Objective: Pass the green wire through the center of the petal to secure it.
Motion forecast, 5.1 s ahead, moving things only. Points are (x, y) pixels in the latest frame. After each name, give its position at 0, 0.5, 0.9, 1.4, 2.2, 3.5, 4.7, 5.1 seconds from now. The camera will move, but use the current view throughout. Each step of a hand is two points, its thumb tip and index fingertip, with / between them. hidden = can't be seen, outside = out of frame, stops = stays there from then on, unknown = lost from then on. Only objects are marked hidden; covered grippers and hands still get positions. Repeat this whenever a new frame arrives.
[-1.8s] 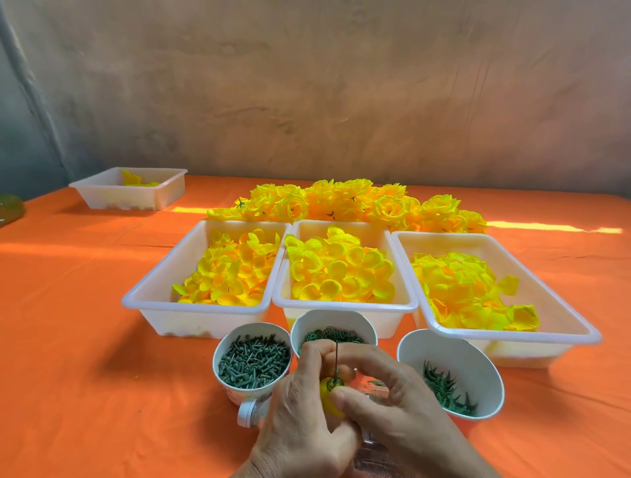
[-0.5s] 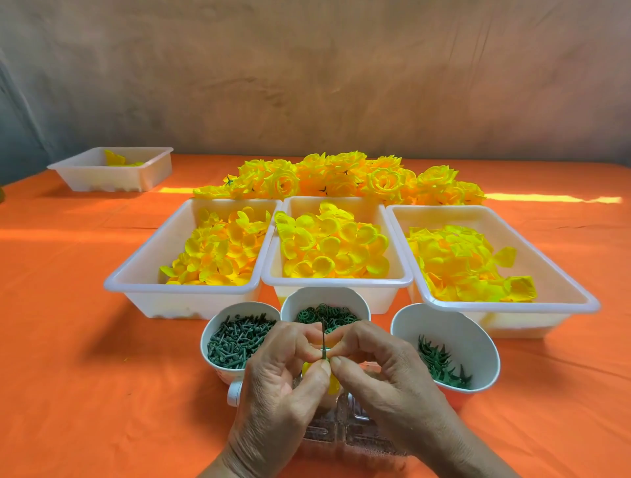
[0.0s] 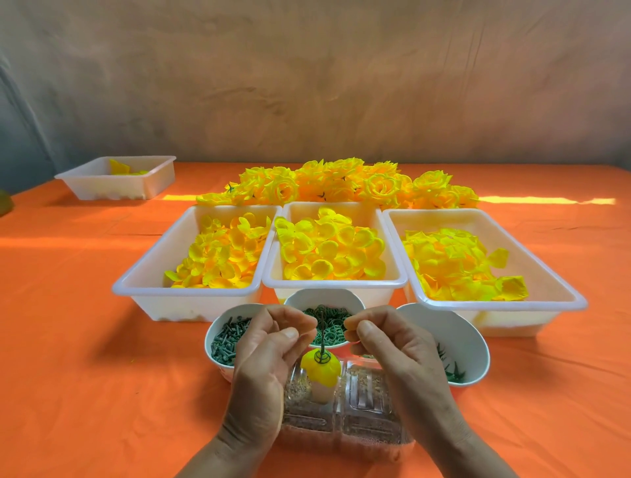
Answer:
yellow rounded four-lobed petal: hidden hidden hidden hidden (324, 257) (333, 257) (322, 290) (317, 306)
left hand: (294, 335)/(309, 324) (325, 354)/(331, 331) (334, 343)/(333, 324) (352, 334)/(339, 337) (346, 337)/(335, 340) (294, 243)/(335, 287) (317, 279)/(290, 257) (309, 293)/(280, 272)
right hand: (359, 327)/(345, 328) (362, 307)/(349, 313) (357, 307)/(345, 314) (340, 289)/(337, 299) (333, 245)/(333, 245) (338, 264)/(364, 268) (330, 285)/(347, 261) (323, 299)/(332, 290)

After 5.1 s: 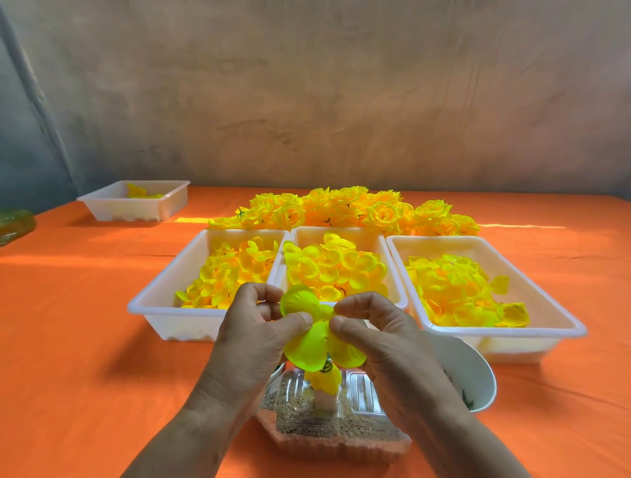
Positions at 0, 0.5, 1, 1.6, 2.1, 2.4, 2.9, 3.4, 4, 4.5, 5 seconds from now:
yellow rounded four-lobed petal: (320, 328) (322, 337) (323, 330) (324, 348) (322, 358) (321, 358) (323, 369) (328, 376) (338, 375) (331, 368) (329, 371)
left hand: (314, 316)/(288, 295) (320, 325)/(298, 298) (319, 317)/(301, 292) (322, 338)/(306, 309) (323, 350)/(307, 329) (319, 352)/(309, 335) (318, 359)/(306, 345) (331, 360)/(343, 333) (366, 368)/(360, 367) (360, 363)/(355, 359) (359, 363)/(354, 361)
right hand: (327, 321)/(335, 313) (323, 329)/(334, 319) (326, 324)/(334, 317) (328, 336)/(333, 332) (328, 353)/(333, 341) (327, 353)/(331, 346) (331, 364)/(327, 353) (366, 334)/(364, 334) (377, 276)/(371, 272) (371, 263)/(370, 249) (360, 247)/(364, 253)

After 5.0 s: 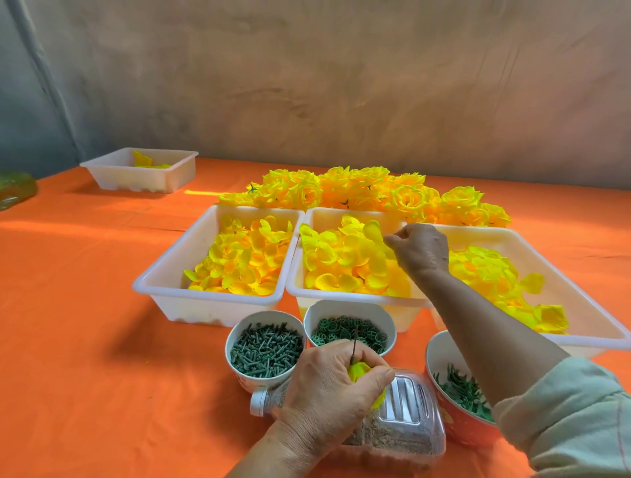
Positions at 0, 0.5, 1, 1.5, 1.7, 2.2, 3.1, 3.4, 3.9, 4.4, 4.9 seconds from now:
yellow rounded four-lobed petal: (365, 380) (380, 389) (396, 416) stops
yellow rounded four-lobed petal: (378, 241) (381, 250) (374, 255) (355, 300) (359, 306) (366, 318) (360, 332) (358, 334) (360, 338) stops
left hand: (392, 368)/(385, 365) (416, 377)/(396, 362) (297, 239)/(335, 270) (341, 294)/(342, 263) (350, 303)/(351, 264) (368, 311)/(372, 286) (363, 330)/(366, 304) (359, 333)/(363, 305) (361, 337)/(363, 310) (362, 336)/(362, 316) (367, 337)/(364, 317)
right hand: (386, 234)/(390, 241) (391, 259)/(409, 259) (403, 260)/(415, 261) (420, 313)/(394, 283) (403, 269)/(392, 270) (367, 313)/(366, 288) (365, 321)/(357, 315) (365, 322)/(358, 316) (361, 318)/(355, 314) stops

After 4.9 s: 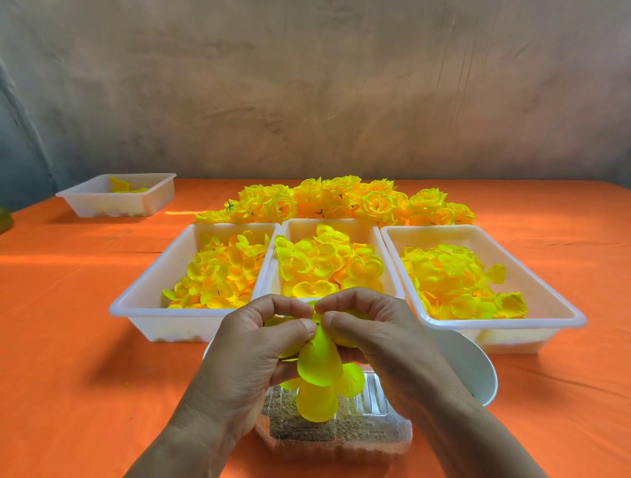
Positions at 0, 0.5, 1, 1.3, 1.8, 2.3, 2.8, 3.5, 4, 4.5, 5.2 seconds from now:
yellow rounded four-lobed petal: (317, 340) (325, 355) (325, 366) (324, 368) (325, 372) (334, 382) (327, 369) stops
yellow pointed fabric petal: hidden hidden hidden hidden hidden hidden hidden (462, 266) (456, 267) (443, 225) (352, 295)
left hand: (321, 334)/(318, 317) (320, 351)/(312, 343) (327, 357)/(320, 348) (321, 358)/(317, 350) (315, 360)/(316, 343) (375, 365)/(364, 356) (357, 371)/(355, 370) (356, 367)/(344, 357) stops
right hand: (319, 319)/(312, 315) (318, 334)/(316, 313) (317, 345)/(319, 316) (317, 347)/(320, 319) (317, 349)/(321, 325) (354, 318)/(344, 308) (352, 313)/(343, 303) (443, 277)/(439, 268) (466, 272)/(455, 263) (449, 235)/(452, 236) (359, 300)/(376, 294)

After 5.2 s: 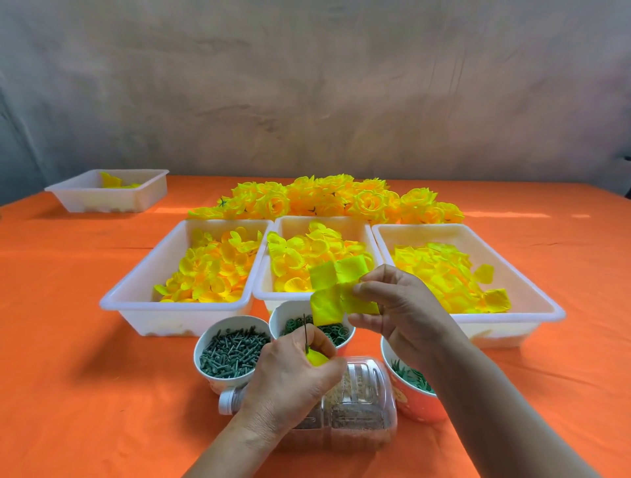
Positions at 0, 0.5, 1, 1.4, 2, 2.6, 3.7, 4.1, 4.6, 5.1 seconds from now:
yellow rounded four-lobed petal: (315, 358) (316, 357) (316, 357) (316, 357) (316, 357) hidden (296, 383) stops
yellow pointed fabric petal: (341, 288) (319, 286) (299, 296) (296, 302) (300, 315) (303, 345) (307, 344) (309, 338) (308, 351) (308, 360)
left hand: (347, 361)/(336, 347) (346, 360)/(336, 346) (344, 359)/(332, 363) (345, 356)/(332, 363) (344, 357)/(337, 353) (332, 364)/(322, 349) (290, 367)/(297, 315) (290, 317)/(293, 322) (309, 328)/(293, 315) (308, 333)/(296, 317)
right hand: (348, 293)/(364, 287) (328, 292)/(324, 287) (307, 299)/(314, 312) (313, 297)/(304, 313) (310, 317)/(301, 319) (355, 346)/(319, 327) (337, 324)/(332, 322) (335, 316)/(338, 327) (324, 322)/(335, 312) (325, 333)/(326, 316)

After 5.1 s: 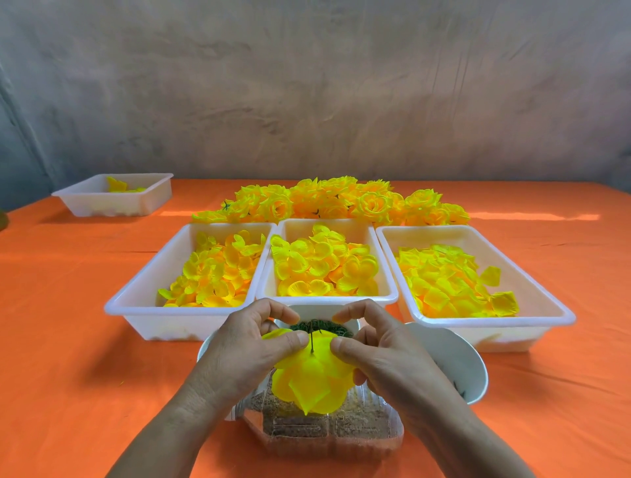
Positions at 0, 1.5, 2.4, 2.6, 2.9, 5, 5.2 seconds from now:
yellow pointed fabric petal: (312, 367) (323, 369) (322, 368) (321, 367) (323, 368) hidden (336, 390)
yellow pointed fabric petal: hidden hidden (442, 249) (418, 244) (367, 286) (304, 343) (306, 345)
left hand: (312, 339)/(299, 322) (344, 371)/(340, 352) stops
right hand: (328, 339)/(330, 322) (430, 257)/(421, 246) (437, 247)/(440, 240) (427, 231)/(435, 229) (371, 264)/(377, 233) (304, 339)/(292, 321) (301, 336)/(293, 321)

